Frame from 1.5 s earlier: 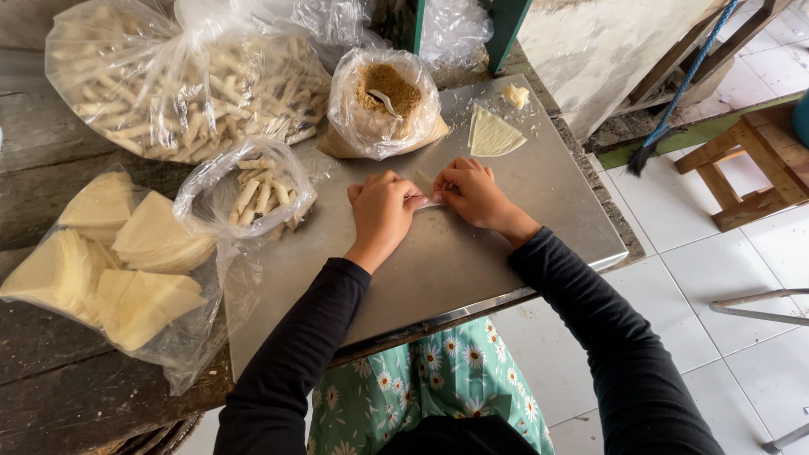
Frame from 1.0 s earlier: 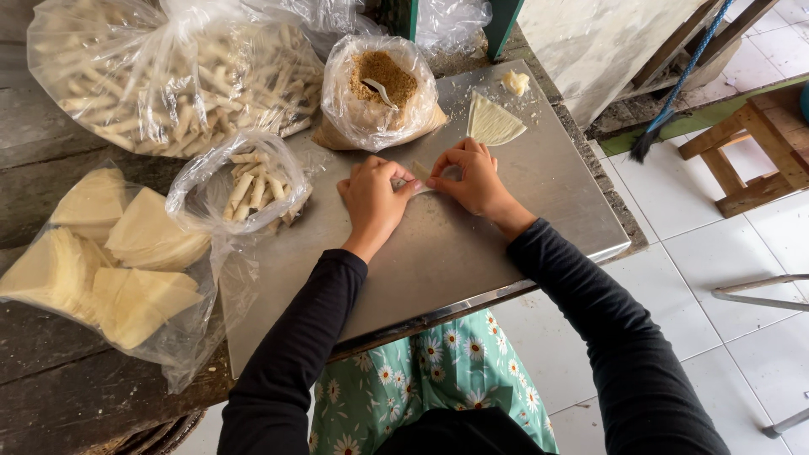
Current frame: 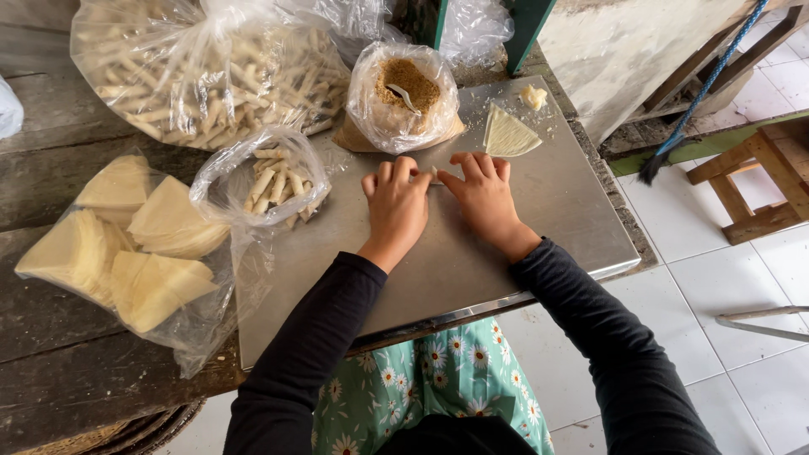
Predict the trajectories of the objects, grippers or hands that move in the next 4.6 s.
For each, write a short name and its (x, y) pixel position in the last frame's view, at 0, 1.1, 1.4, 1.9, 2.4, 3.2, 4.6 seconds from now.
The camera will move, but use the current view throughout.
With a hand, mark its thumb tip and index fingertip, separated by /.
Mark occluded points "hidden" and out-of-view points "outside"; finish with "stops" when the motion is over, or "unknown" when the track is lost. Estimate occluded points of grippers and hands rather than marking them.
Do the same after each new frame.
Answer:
triangular pastry wrapper: (508, 134) (492, 131) (491, 130) (443, 197) (443, 201) stops
small plastic spoon: (402, 96) (402, 96) (402, 96) (402, 96) (413, 85) (472, 105) (430, 79)
left hand: (422, 188)/(428, 178) (252, 175)/(219, 183) (336, 144)/(315, 135) (431, 189)/(423, 194) (425, 197)/(418, 198) (419, 206)/(417, 198) (434, 204)/(427, 192)
right hand: (460, 185)/(438, 171) (493, 144)/(501, 138) (512, 131)/(510, 129) (426, 161)/(438, 140) (430, 66)/(424, 70) (518, 92)/(501, 98) (455, 97)/(452, 79)

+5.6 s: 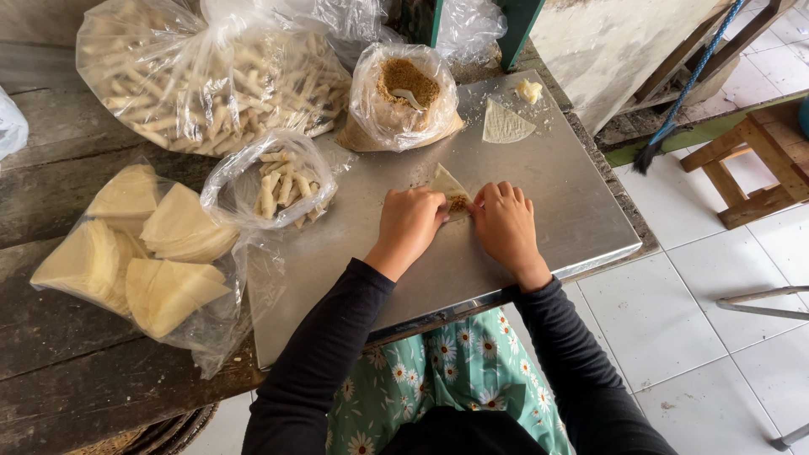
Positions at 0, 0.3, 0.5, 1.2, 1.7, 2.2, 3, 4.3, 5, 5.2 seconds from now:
triangular pastry wrapper: (453, 195) (451, 193) (446, 190) (443, 190) (440, 189) (441, 189) (438, 184) (244, 197) stops
triangular pastry wrapper: (504, 123) (504, 123) (504, 123) (504, 123) (504, 123) (504, 123) (504, 123) (428, 188) (437, 194) (437, 194)
small plastic spoon: (407, 97) (407, 97) (407, 97) (407, 97) (407, 97) (407, 97) (407, 97) (407, 97) (396, 78) (412, 75)
left hand: (447, 215)/(442, 211) (445, 217)/(440, 217) (440, 210)/(441, 216) (442, 203)/(434, 200) (439, 192)/(430, 190) (442, 190)/(432, 189) (431, 167)/(421, 163) (411, 180)/(399, 182) (421, 206)/(405, 198) (419, 206)/(404, 198)
right hand: (471, 204)/(481, 201) (464, 206)/(472, 195) (458, 209)/(454, 198) (452, 195)/(453, 191) (449, 189)/(454, 185) (450, 182)/(451, 178) (439, 163)/(450, 154) (439, 184)/(432, 178) (408, 68)/(408, 68) (431, 49)/(423, 58)

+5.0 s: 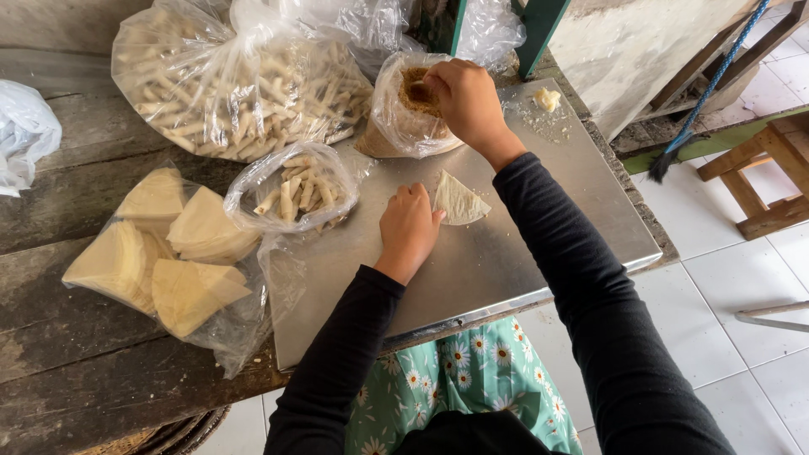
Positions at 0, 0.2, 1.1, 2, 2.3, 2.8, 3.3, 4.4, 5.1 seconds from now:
small plastic spoon: (421, 86) (435, 82) (485, 182) (479, 211) (479, 209) (491, 193) (423, 102) stops
left hand: (441, 212)/(425, 204) (439, 212)/(424, 204) (439, 212)/(428, 203) (432, 211)/(426, 198) (430, 211)/(426, 199) (434, 209)/(427, 197) (438, 209)/(431, 198) (440, 205)/(434, 196) (444, 214)/(441, 211)
right hand: (432, 77)/(433, 76) (455, 58)/(447, 66) (528, 162)/(512, 166) (507, 225)/(498, 218) (511, 223)/(502, 218) (524, 203)/(515, 200) (459, 140)/(470, 125) (457, 210)/(453, 205) (452, 231)/(449, 213)

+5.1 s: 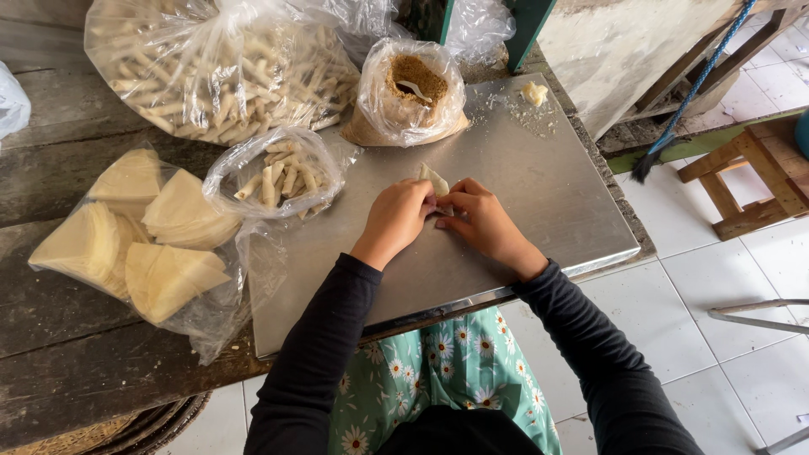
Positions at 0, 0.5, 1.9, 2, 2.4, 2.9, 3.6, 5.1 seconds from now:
left hand: (433, 205)/(430, 201) (431, 198)/(428, 196) (430, 197)/(425, 195) (428, 191)/(424, 189) (429, 190)/(425, 190) (428, 197)/(420, 196) (425, 155)/(416, 156) (188, 359)/(113, 354)
right hand: (440, 223)/(438, 204) (437, 200)/(438, 194) (441, 201)/(443, 191) (442, 192)/(442, 185) (440, 192)/(442, 186) (441, 189)/(445, 192) (445, 136)/(454, 138) unknown

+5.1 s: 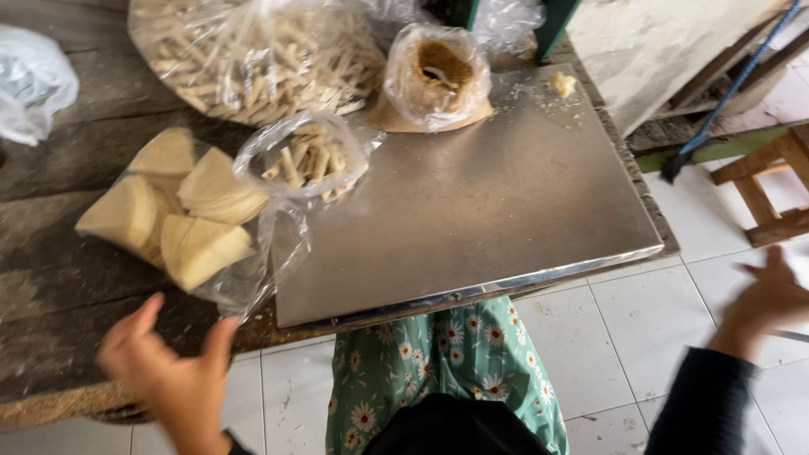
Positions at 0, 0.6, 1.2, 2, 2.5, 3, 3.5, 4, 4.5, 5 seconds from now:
clear plastic bag of wrappers: (180, 215) (190, 204) (189, 209) (185, 199) (184, 203) (186, 214) (194, 216) stops
stack of triangular wrappers: (200, 248) (200, 248) (200, 248) (191, 227) (196, 231) (210, 245) (563, 158) (542, 161) (453, 174) (460, 160)
left hand: (223, 319)/(157, 309) (194, 289)/(204, 282) (183, 296)/(184, 270) (182, 297)/(182, 270) (186, 297)/(183, 268) (204, 296)/(208, 267) (237, 246)/(193, 227) (457, 230)/(485, 226) (420, 154)/(454, 163) (467, 175)/(474, 164)

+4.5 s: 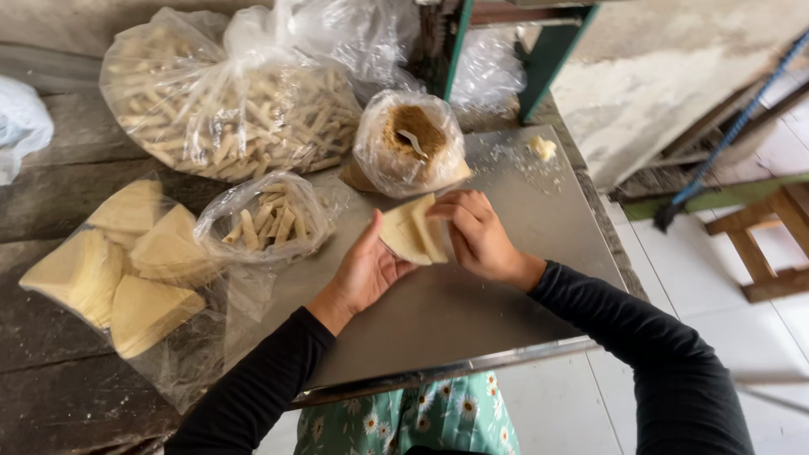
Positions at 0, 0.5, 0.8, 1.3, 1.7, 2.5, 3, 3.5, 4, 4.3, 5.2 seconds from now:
stack of triangular wrappers: (413, 231) (425, 214) (420, 217) (421, 223) (427, 229) (425, 225) (429, 219) (428, 220) (429, 220) (430, 219) (443, 210)
triangular pastry wrapper: hidden hidden hidden (465, 224) (541, 131) (509, 156) (511, 157) (511, 157) (511, 157) (511, 157) hidden
triangular pastry wrapper: hidden hidden hidden hidden hidden hidden hidden (536, 138) (506, 160) stops
left hand: (377, 213)/(416, 219) (430, 231)/(438, 219) (437, 226)/(438, 218) (436, 227)/(433, 221) (428, 226)/(433, 221) (426, 224)/(432, 219) (423, 227)/(436, 223) (421, 225)/(434, 218) (424, 225)/(436, 220) (425, 225)/(439, 220) (400, 210)/(448, 205)
right hand: (450, 229)/(430, 216) (440, 245)/(451, 223) (445, 238)/(450, 219) (453, 232)/(447, 226) (530, 145)/(524, 140) (494, 180)/(489, 166) (445, 242)/(453, 213) (530, 154)/(520, 143) (508, 185)/(499, 165) (505, 188)/(496, 167) (451, 237)/(451, 211)

